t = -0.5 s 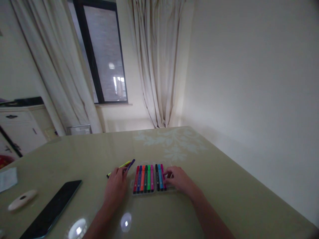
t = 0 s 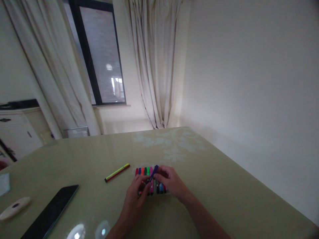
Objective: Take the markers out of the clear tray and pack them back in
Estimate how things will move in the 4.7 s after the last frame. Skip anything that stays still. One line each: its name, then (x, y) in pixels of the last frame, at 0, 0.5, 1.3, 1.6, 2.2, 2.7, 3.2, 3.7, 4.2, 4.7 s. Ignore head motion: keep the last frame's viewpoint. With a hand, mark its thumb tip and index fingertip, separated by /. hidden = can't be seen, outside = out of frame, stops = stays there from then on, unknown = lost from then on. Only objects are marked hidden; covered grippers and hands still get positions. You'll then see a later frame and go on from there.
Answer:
dark purple marker: (153, 175) (168, 174) (165, 183) (164, 181) (163, 181) (163, 184) stops
yellow marker: (117, 172) (117, 172) (117, 172) (117, 172) (117, 172) (117, 172) (118, 174) (119, 171) (153, 172) (161, 168)
left hand: (151, 183)/(153, 179) (158, 201)/(164, 188) (162, 210)/(169, 192) (161, 210)/(170, 192) (161, 211)/(170, 193) (162, 211)/(170, 194) (115, 177)/(114, 174) (119, 172)/(119, 173) (150, 182)/(153, 180) (155, 193)/(157, 180)
right hand: (154, 174)/(153, 175) (168, 165)/(166, 167) (164, 174)/(163, 172) (165, 174)/(166, 173) (164, 169)/(165, 175) (164, 169)/(167, 180) (164, 167)/(167, 179) (161, 168)/(163, 179) (154, 171)/(153, 175) (164, 163)/(161, 164)

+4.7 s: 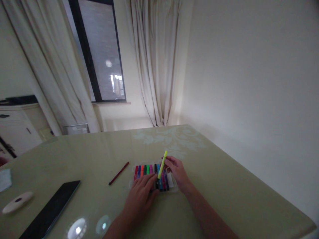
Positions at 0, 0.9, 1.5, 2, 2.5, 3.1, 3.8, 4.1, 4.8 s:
yellow marker: (162, 165) (167, 175) (167, 179) stops
dark red-brown marker: (119, 173) (119, 173) (119, 173) (125, 168) (157, 171) (155, 171) (153, 174) (168, 166) (168, 178)
left hand: (155, 189)/(157, 176) (165, 206)/(173, 189) (160, 194)/(165, 183) (124, 170)/(126, 172) (151, 178)/(155, 174) (155, 181)/(155, 174) (151, 181)/(151, 179) (161, 197)/(165, 181) (161, 200)/(167, 185)
right hand: (165, 159)/(162, 161) (167, 170)/(165, 169) (168, 168)/(166, 170) (165, 165)/(164, 166) (158, 164)/(159, 167) (157, 166)/(155, 163) (157, 166)/(154, 165) (167, 157)/(165, 159) (168, 171)/(166, 171)

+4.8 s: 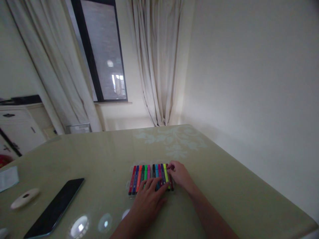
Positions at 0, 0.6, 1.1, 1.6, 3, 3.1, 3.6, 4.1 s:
clear plastic marker case: (152, 179) (152, 175) (151, 171) (152, 173) (154, 174) (158, 173) (164, 171) (194, 161)
left hand: (163, 198)/(169, 184) (133, 164)/(133, 160) (153, 177)/(153, 166) (153, 177)/(154, 170) (157, 183)/(156, 168) (159, 188)/(156, 168) (158, 191)/(155, 165) (156, 185)/(155, 171)
right hand: (170, 171)/(168, 170) (168, 160)/(168, 161) (157, 169)/(154, 161) (155, 177)/(146, 172) (167, 166)/(160, 157) (169, 163)/(164, 156) (153, 176)/(151, 167) (180, 160)/(176, 153)

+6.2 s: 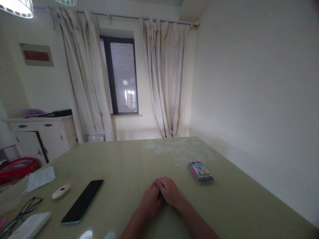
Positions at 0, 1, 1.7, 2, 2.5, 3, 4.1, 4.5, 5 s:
clear plastic marker case: (200, 171) (200, 170) (161, 181) (157, 186) (157, 175) (157, 184) (161, 184) (161, 182) (169, 183)
left hand: (162, 194)/(167, 186) (159, 185)/(161, 182) (161, 187)/(156, 174) (161, 203)/(155, 178) (151, 183)/(155, 173) (158, 191)/(161, 181) (151, 177)/(151, 172) (159, 188)/(156, 176) (146, 179)/(146, 178)
right hand: (156, 179)/(154, 185) (193, 164)/(200, 163) (162, 177)/(161, 175) (162, 174)/(161, 179) (162, 175)/(159, 168) (161, 174)/(160, 177) (173, 165)/(170, 169) (174, 165)/(171, 169) (185, 165)/(184, 162)

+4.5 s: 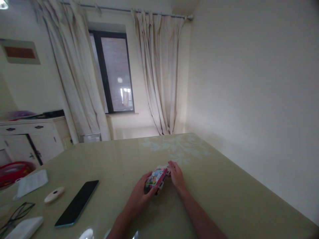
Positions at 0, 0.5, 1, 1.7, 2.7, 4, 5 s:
clear plastic marker case: (158, 179) (165, 179) (175, 179) (178, 185) stops
red and blue marker pair: hidden (154, 176) (154, 176) (163, 189) (140, 175) (133, 182) (133, 182)
orange and green marker bunch: hidden (157, 179) (157, 179) (157, 179) (157, 179) (169, 193) (174, 178)
left hand: (156, 185)/(153, 174) (143, 177)/(143, 176) (160, 198)/(160, 191) (164, 205)/(160, 182) (135, 183)/(138, 174) (161, 199)/(161, 187) (162, 202)/(161, 182)
right hand: (170, 162)/(167, 166) (181, 162)/(180, 158) (158, 173)/(157, 174) (159, 172)/(158, 174) (174, 159)/(169, 163) (160, 174)/(162, 173) (183, 156)/(180, 167)

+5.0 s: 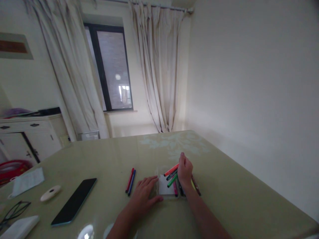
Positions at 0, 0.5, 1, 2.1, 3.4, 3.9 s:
clear plastic marker case: (177, 185) (177, 185) (177, 185) (177, 185) (171, 179) (171, 179)
orange and green marker bunch: (172, 175) (155, 179) (144, 173) (137, 179) stops
pink marker: (175, 189) (175, 189) (175, 189) (175, 189) (169, 181) (148, 171)
left hand: (161, 198)/(159, 179) (151, 183)/(155, 172) (138, 181)/(144, 171) (163, 201)/(162, 187) (158, 193)/(158, 182) (145, 178)/(148, 172)
right hand: (181, 153)/(179, 164) (159, 164)/(160, 174) (168, 157)/(167, 159) (166, 166)/(168, 171) (172, 158)/(169, 160) (163, 160)/(160, 163)

